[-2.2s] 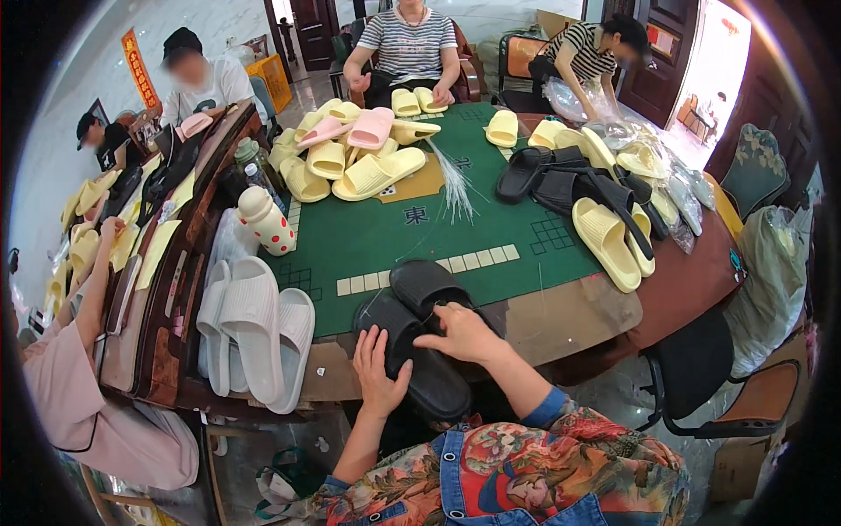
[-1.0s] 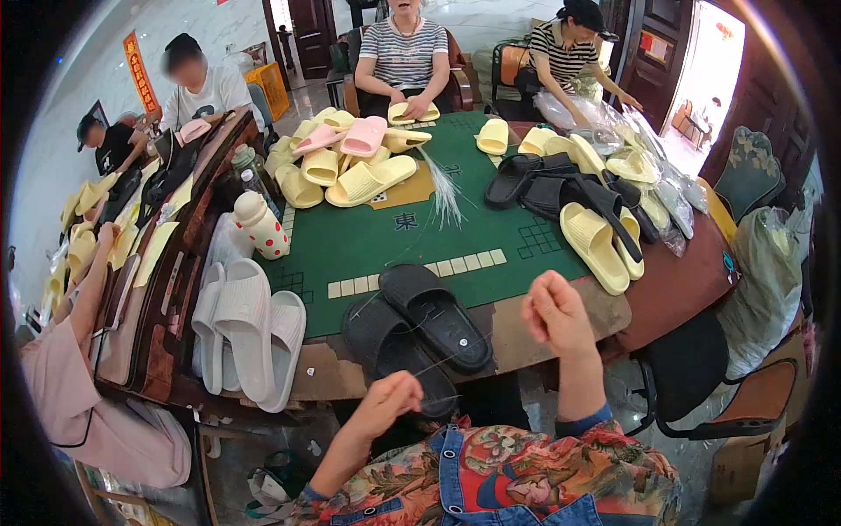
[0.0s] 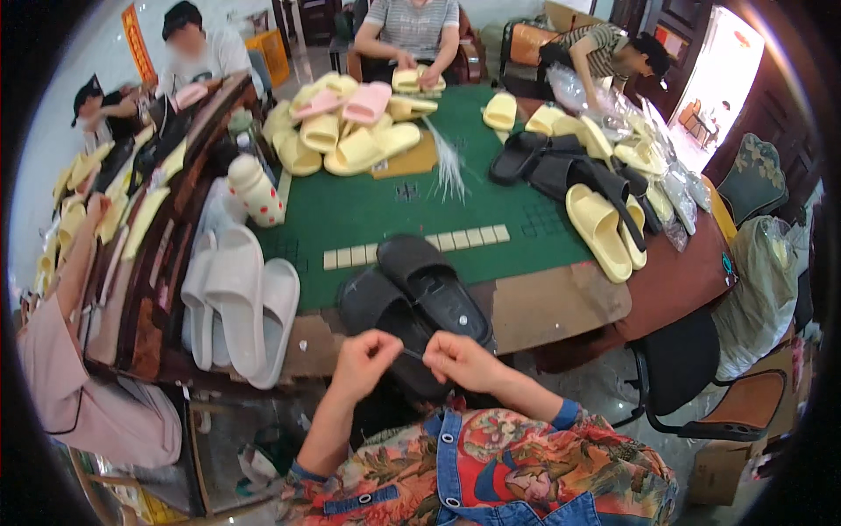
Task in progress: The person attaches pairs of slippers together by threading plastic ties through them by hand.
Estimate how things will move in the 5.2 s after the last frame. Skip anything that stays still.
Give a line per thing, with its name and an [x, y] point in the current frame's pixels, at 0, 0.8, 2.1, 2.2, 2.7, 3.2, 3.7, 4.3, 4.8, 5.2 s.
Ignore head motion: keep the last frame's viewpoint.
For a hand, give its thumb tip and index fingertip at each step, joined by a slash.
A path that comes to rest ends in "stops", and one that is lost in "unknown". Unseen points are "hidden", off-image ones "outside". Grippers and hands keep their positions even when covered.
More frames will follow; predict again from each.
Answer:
pair of black slippers: [413, 308] [410, 306] [408, 310] [413, 310] [418, 310] [429, 312] [421, 311] [421, 328] [434, 333] [434, 333]
thin clear plastic tie: [413, 352] [371, 271] [402, 245] [414, 255] [417, 240] [418, 240] [397, 237] [408, 263] [411, 251] [425, 246]
left hand: [398, 346]/[395, 347] [362, 270]/[349, 288] [378, 216]/[382, 230] [397, 223]/[397, 239] [413, 239]/[410, 247] [413, 238]/[412, 247] [375, 219]/[380, 229] [390, 252]/[396, 258] [399, 242]/[406, 248] [411, 248]/[414, 254]
right hand: [426, 358]/[432, 363] [389, 322]/[392, 317] [425, 270]/[422, 270] [425, 270]/[422, 268] [420, 270]/[424, 264] [422, 268]/[422, 266] [416, 272]/[418, 265] [451, 312]/[442, 309] [421, 257]/[420, 247] [437, 245]/[439, 248]

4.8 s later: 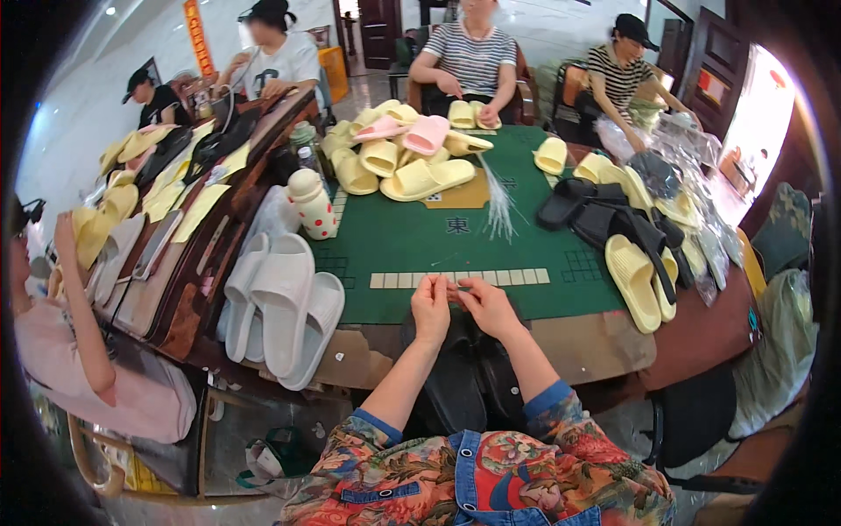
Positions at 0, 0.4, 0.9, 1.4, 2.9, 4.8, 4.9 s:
pair of black slippers: [463, 368] [463, 368] [463, 368] [463, 368] [471, 355] [246, 281] [255, 276]
thin clear plastic tie: [452, 285] [465, 282] [467, 284] [464, 285] hidden [471, 295] [485, 297]
left hand: [442, 276]/[448, 282] [452, 282]/[454, 289] [460, 287]/[458, 290] [460, 287]/[458, 290] [498, 330]/[490, 299] [236, 255]/[234, 239] [252, 257]/[240, 246]
right hand: [461, 292]/[461, 282] [477, 283]/[478, 286] [470, 283]/[471, 283] [469, 284]/[469, 284] [663, 285]/[658, 283] [506, 332]/[504, 335] [511, 335]/[509, 338]

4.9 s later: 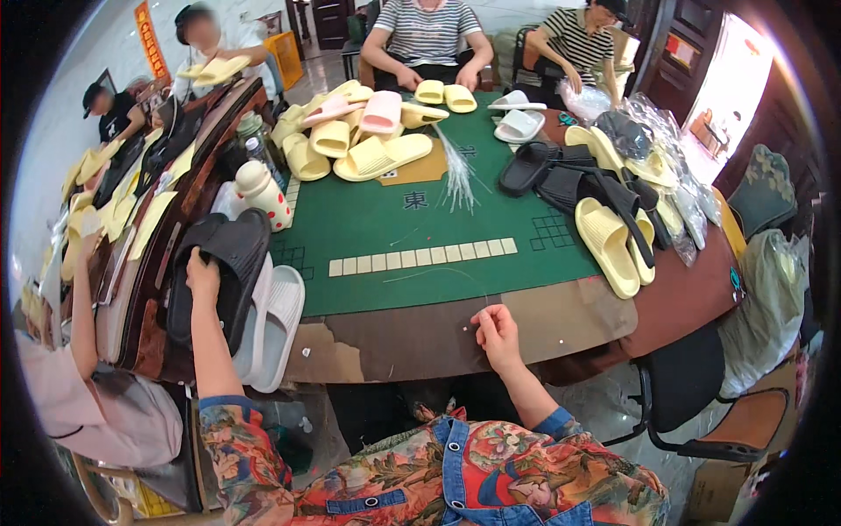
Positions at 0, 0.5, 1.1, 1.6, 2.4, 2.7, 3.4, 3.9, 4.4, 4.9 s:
pair of black slippers: [221, 274] [207, 271] [208, 257] [159, 260] [86, 266] stops
pair of black slippers: [622, 201] [622, 201] [622, 201] [622, 201] [627, 208] [635, 218] [536, 246] [418, 330] stops
thin clear plastic tie: [453, 274] [456, 272] hidden hidden hidden hidden hidden hidden hidden [490, 341]
left hand: [213, 257]/[200, 246] [200, 270]/[183, 257] [205, 290]/[187, 279] [437, 370]/[436, 354] [426, 402]/[431, 393] [418, 425]/[422, 420] [419, 432]/[415, 425] [406, 350]/[383, 315] [399, 333]/[383, 302] [457, 374]/[463, 390]
right hand: [484, 312]/[483, 315] [477, 313]/[474, 316] [605, 288]/[605, 283] [675, 214]/[678, 216] [645, 215]/[641, 202] [635, 204]/[636, 198] [568, 231]/[558, 216] [422, 327]/[427, 293] [433, 318]/[438, 287] [572, 276]/[543, 288]

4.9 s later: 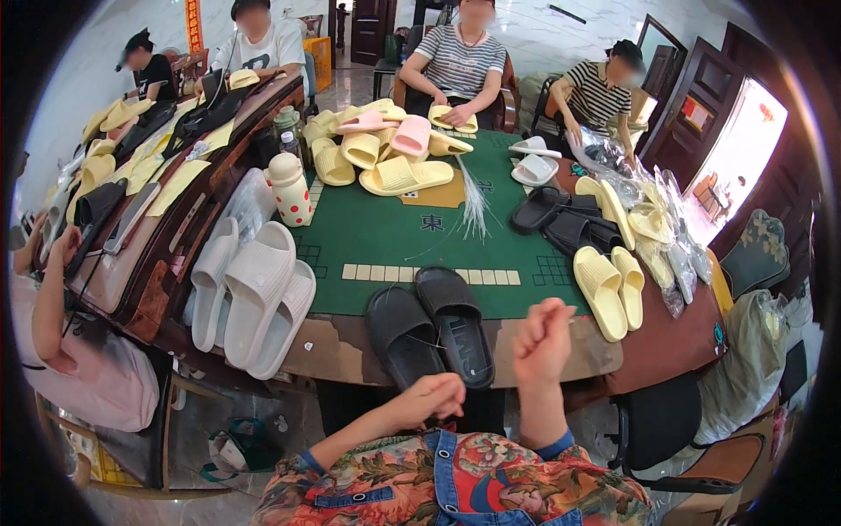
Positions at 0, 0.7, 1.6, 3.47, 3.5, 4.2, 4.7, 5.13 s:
pair of black slippers: [431, 331] [431, 331] [431, 331] [422, 345] [423, 346] [420, 344] [430, 346] [421, 358]
thin clear plastic tie: [493, 355] [405, 369] [413, 346] [430, 276] [431, 277] [428, 275] [421, 265] [405, 270]
left hand: [457, 384]/[460, 400] [370, 366]/[366, 367] [374, 286]/[373, 291] [427, 274]/[424, 279] [428, 274]/[425, 279] [426, 276]/[423, 279] [417, 255]/[418, 259] [398, 269]/[401, 273]
right hand: [573, 303]/[546, 311] [545, 321]/[523, 321] [431, 369]/[434, 376] [438, 308]/[443, 304] [439, 306]/[444, 303] [432, 302]/[434, 296] [449, 334]/[445, 325] [414, 283]/[409, 271]

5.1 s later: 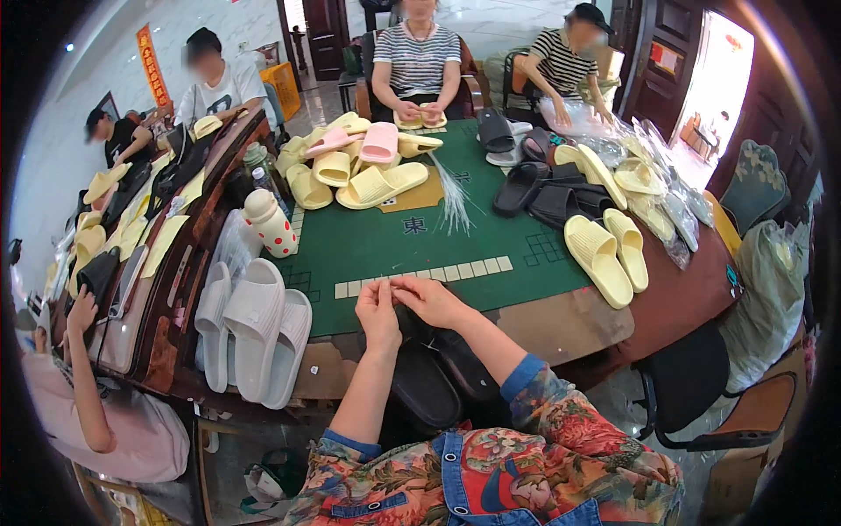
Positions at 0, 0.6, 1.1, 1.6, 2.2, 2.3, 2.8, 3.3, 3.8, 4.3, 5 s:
thin clear plastic tie: [390, 280] [400, 283] [409, 283] [402, 288] [405, 290] [409, 286] [407, 293] [414, 283] [407, 283] stops
left hand: [384, 280]/[388, 283] [388, 289]/[392, 294] [401, 292]/[404, 296] stops
right hand: [400, 291]/[394, 280] [412, 279]/[409, 281] [415, 279]/[412, 275] [406, 287]/[407, 284] [412, 286]/[410, 282] [414, 282]/[413, 279] [410, 291]/[409, 289] [422, 281]/[421, 279] [410, 284]/[410, 281] [420, 279]/[420, 278] [412, 286]/[412, 285]

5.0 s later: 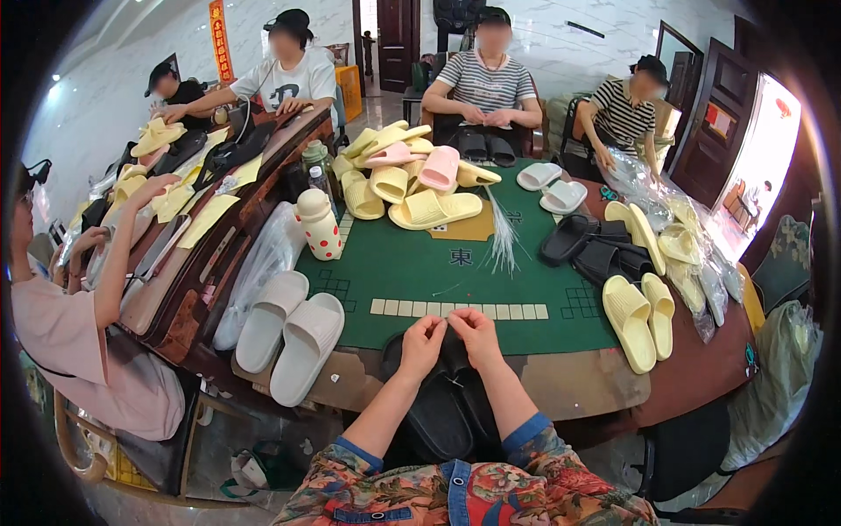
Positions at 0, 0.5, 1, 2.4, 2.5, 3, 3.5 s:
pair of black slippers: [444, 401] [444, 401] [444, 401] [444, 401] [442, 397] [454, 384] [450, 385]
thin clear plastic tie: [447, 317] [452, 316] [447, 315] [449, 312] [460, 305] [480, 289] [450, 290]
left hand: [444, 322]/[442, 325] [445, 320]/[443, 324] [443, 322]/[443, 325] [450, 324]/[443, 308] [465, 335]/[453, 304] [475, 348]/[470, 321] [429, 318]/[432, 307]
right hand: [452, 316]/[452, 314] [458, 313]/[456, 313] [450, 314]/[450, 312] [455, 312]/[453, 313] [464, 306]/[461, 307] [520, 287]/[516, 289] [465, 281]/[467, 284]

